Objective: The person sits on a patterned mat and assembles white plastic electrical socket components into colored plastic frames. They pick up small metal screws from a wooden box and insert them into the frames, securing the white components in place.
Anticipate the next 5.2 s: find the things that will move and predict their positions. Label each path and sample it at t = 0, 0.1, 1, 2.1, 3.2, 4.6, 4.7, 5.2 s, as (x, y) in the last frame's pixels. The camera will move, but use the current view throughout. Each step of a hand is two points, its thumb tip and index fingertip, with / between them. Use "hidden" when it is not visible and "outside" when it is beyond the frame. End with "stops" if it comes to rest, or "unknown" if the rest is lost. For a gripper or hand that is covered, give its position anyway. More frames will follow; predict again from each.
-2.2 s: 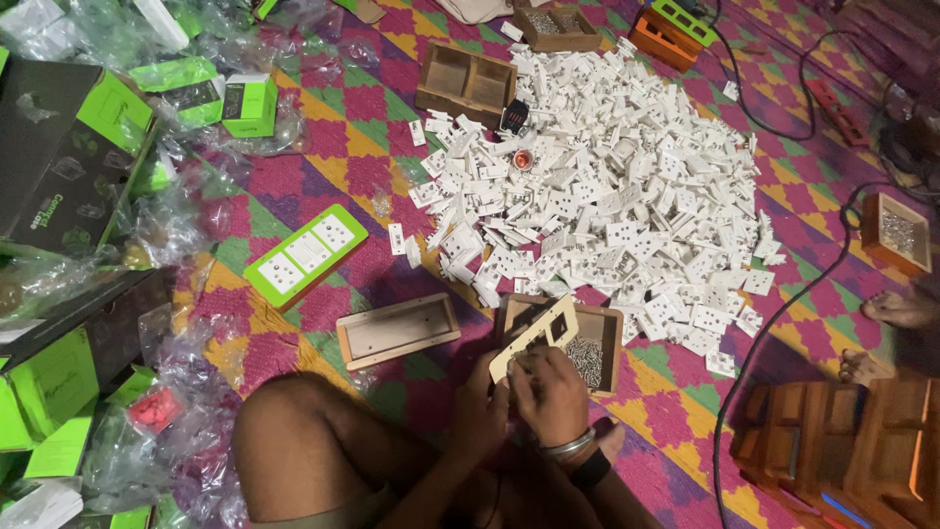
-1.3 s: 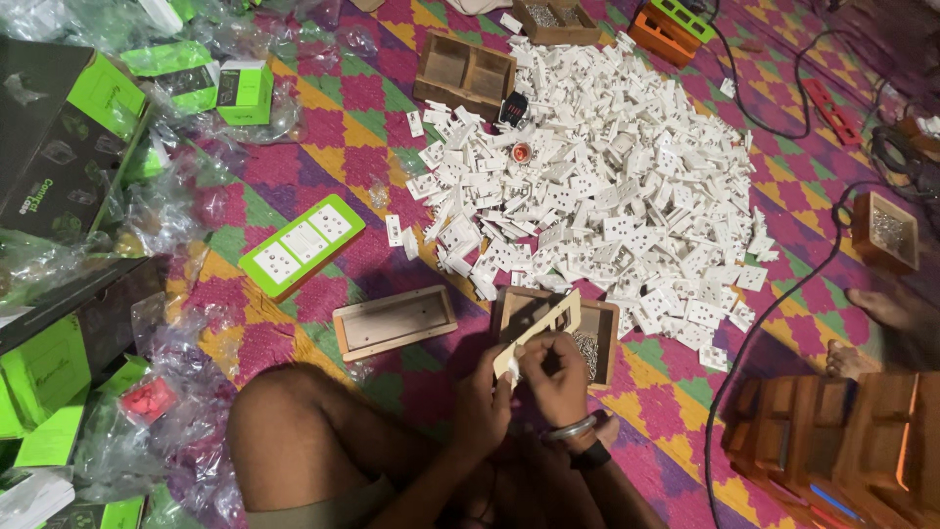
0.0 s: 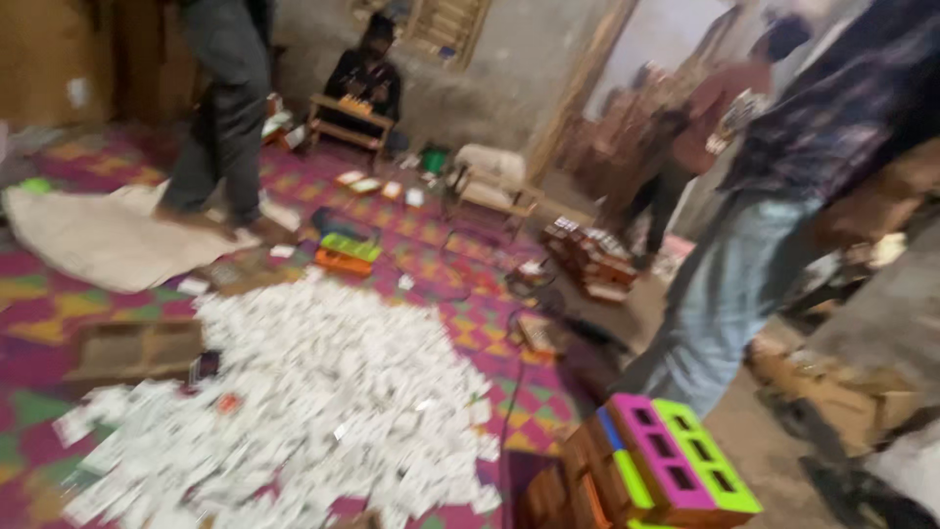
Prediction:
light blue faceplate with cream back: hidden hidden outside outside outside (112, 515) (140, 513) (202, 484)
right hand: (406, 443)/(412, 453) (390, 468)/(399, 475) (356, 514)/(352, 488) outside/(266, 491) (256, 319)/(260, 305) (316, 361)/(312, 353) (302, 366)/(303, 349) (310, 471)/(303, 444)

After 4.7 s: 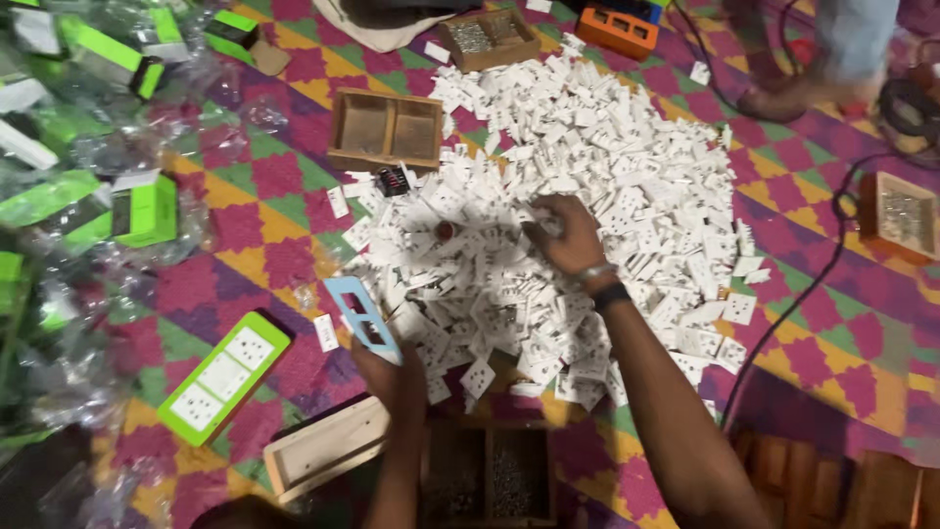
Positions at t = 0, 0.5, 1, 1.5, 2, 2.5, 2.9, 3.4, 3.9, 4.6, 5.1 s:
light blue faceplate with cream back: (363, 319) (409, 312) (422, 421) (431, 429) (441, 444) (457, 442) (436, 438) (427, 428) (447, 439) (444, 445) (430, 438)
white rectangular switch module: hidden hidden (533, 379) (518, 404) (493, 456) (458, 449) (420, 453) (408, 445) (430, 452) (430, 457) (414, 450)
white rectangular switch module: hidden hidden hidden hidden hidden hidden hidden (520, 397) (474, 440) (440, 446) (426, 439)
left hand: (402, 344)/(357, 332) (434, 325)/(398, 309) (424, 460)/(385, 414) (421, 465)/(379, 423) (438, 488)/(393, 425) (445, 493)/(408, 423) (433, 484)/(390, 427) (429, 467)/(379, 419) (439, 483)/(403, 422) (441, 491)/(407, 427) (426, 471)/(384, 420)
right hand: (520, 235)/(527, 213) (502, 354)/(502, 326) (539, 388)/(542, 374) (520, 411)/(531, 401) (508, 447)/(496, 443) (459, 467)/(468, 448) (477, 451)/(478, 438) (516, 413)/(530, 405) (476, 467)/(486, 438) (443, 461)/(451, 444) (475, 514)/(476, 488)

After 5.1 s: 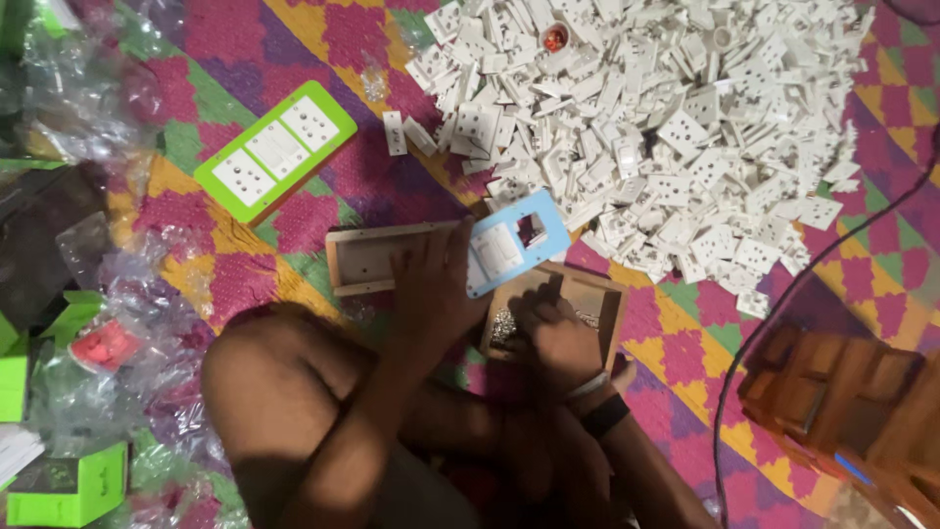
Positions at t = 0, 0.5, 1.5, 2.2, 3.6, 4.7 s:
light blue faceplate with cream back: (510, 244) (518, 247) (527, 258) (531, 253) (540, 266) (550, 274)
white rectangular switch module: (489, 253) (498, 255) (511, 266) (511, 261) (520, 273) (533, 281)
white rectangular switch module: (505, 244) (514, 247) (525, 257) (527, 253) (535, 266) (548, 272)
left hand: (494, 277)/(466, 212) (494, 290)/(477, 219) (508, 297)/(497, 229) (510, 300)/(488, 228) (522, 310)/(504, 238) (532, 305)/(515, 243)
right hand: (521, 332)/(526, 310) (530, 330)/(536, 321) (542, 282)/(541, 281) (559, 278)/(558, 279) (529, 309)/(528, 308) (532, 291)/(534, 308)

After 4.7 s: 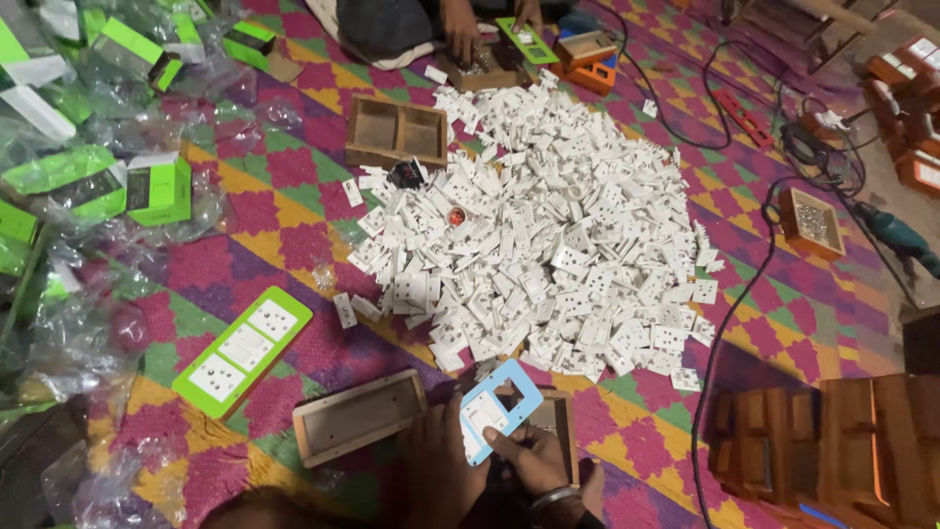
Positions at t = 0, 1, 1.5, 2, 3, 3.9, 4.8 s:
light blue faceplate with cream back: (496, 411) (496, 403) (502, 401) (479, 397) (495, 411) (484, 387) (504, 425)
white rectangular switch module: (480, 422) (480, 413) (485, 413) (463, 411) (482, 417) (467, 395) (487, 433)
white rectangular switch module: (491, 410) (492, 403) (496, 403) (473, 402) (494, 409) (478, 385) (499, 423)
left hand: (486, 445)/(455, 393) (493, 447)/(457, 382) (480, 420)/(457, 365) (460, 399)/(441, 345) (472, 453)/(465, 390) (464, 430)/(443, 362) (483, 435)/(471, 395)
right hand: (488, 433)/(495, 448) (487, 429)/(488, 439) (484, 424)/(487, 426) (493, 431)/(492, 428) (507, 397)/(501, 399) (526, 435)/(531, 434) (518, 432)/(513, 424)

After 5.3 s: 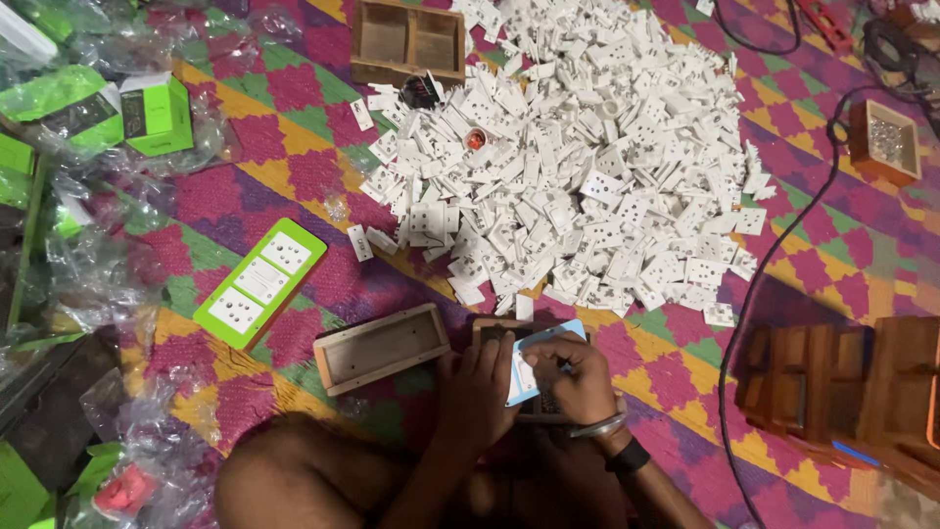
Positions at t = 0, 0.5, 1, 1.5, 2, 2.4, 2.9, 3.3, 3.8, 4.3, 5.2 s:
light blue faceplate with cream back: (540, 363) (537, 350) (534, 344) (452, 319) (457, 323) (462, 322) (466, 324) (471, 326) (485, 328) (486, 333) (486, 337)
white rectangular switch module: (521, 372) (526, 358) (520, 358) (486, 345) (455, 333) (458, 333) (464, 335) (467, 334) (481, 340) stops
white rectangular switch module: (533, 353) (537, 349) (531, 346) (494, 330) (461, 316) (464, 317) (470, 318) (474, 319) (487, 325) stops
left hand: (517, 399)/(508, 336) (521, 388)/(498, 331) (533, 410)/(547, 357) (445, 355)/(443, 311) (425, 349)/(459, 329) (427, 354)/(461, 324) (436, 359)/(468, 335) (440, 359)/(468, 336) (453, 362)/(476, 343) (455, 368)/(476, 350) (454, 366)/(482, 351)
right hand: (534, 363)/(529, 354) (556, 336)/(581, 332) (571, 324)/(560, 320) (507, 396)/(500, 374) (499, 392)/(491, 374) (497, 394)/(497, 384) (501, 395)/(494, 377) (502, 396)/(498, 381) (512, 335)/(507, 337) (506, 334)/(512, 330) (508, 342)/(510, 331)

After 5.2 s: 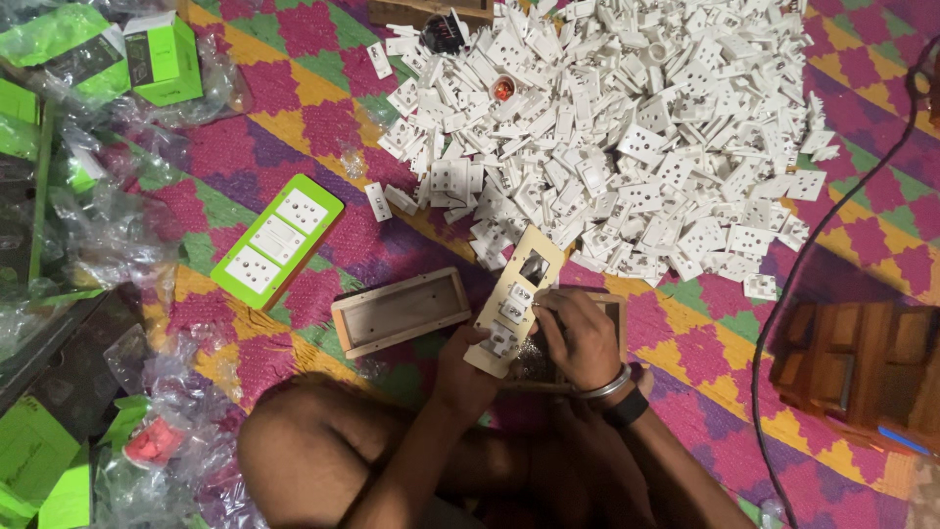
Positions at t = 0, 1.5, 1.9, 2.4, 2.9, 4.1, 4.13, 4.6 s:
light blue faceplate with cream back: (514, 301) (518, 302) (517, 304) (520, 305) (519, 306) (523, 308) (523, 307) (492, 290)
white rectangular switch module: (511, 312) (515, 312) (514, 314) (517, 316) (515, 315) (519, 315) (519, 315) (488, 299)
white rectangular switch module: (520, 295) (524, 296) (523, 298) (525, 300) (525, 298) (529, 299) (529, 298) (495, 281)
left hand: (480, 330)/(510, 315) (482, 329)/(510, 319) (481, 331)/(510, 319) (482, 331)/(513, 324) (479, 330)/(512, 321) (482, 329)/(525, 312) (482, 329)/(524, 311) (454, 317)/(478, 302)
right hand: (539, 310)/(541, 299) (543, 313)/(545, 299) (542, 312)/(548, 292) (544, 313)/(547, 303) (539, 317)/(555, 303) (565, 296)/(558, 292) (565, 296)/(558, 292) (529, 360)/(522, 334)

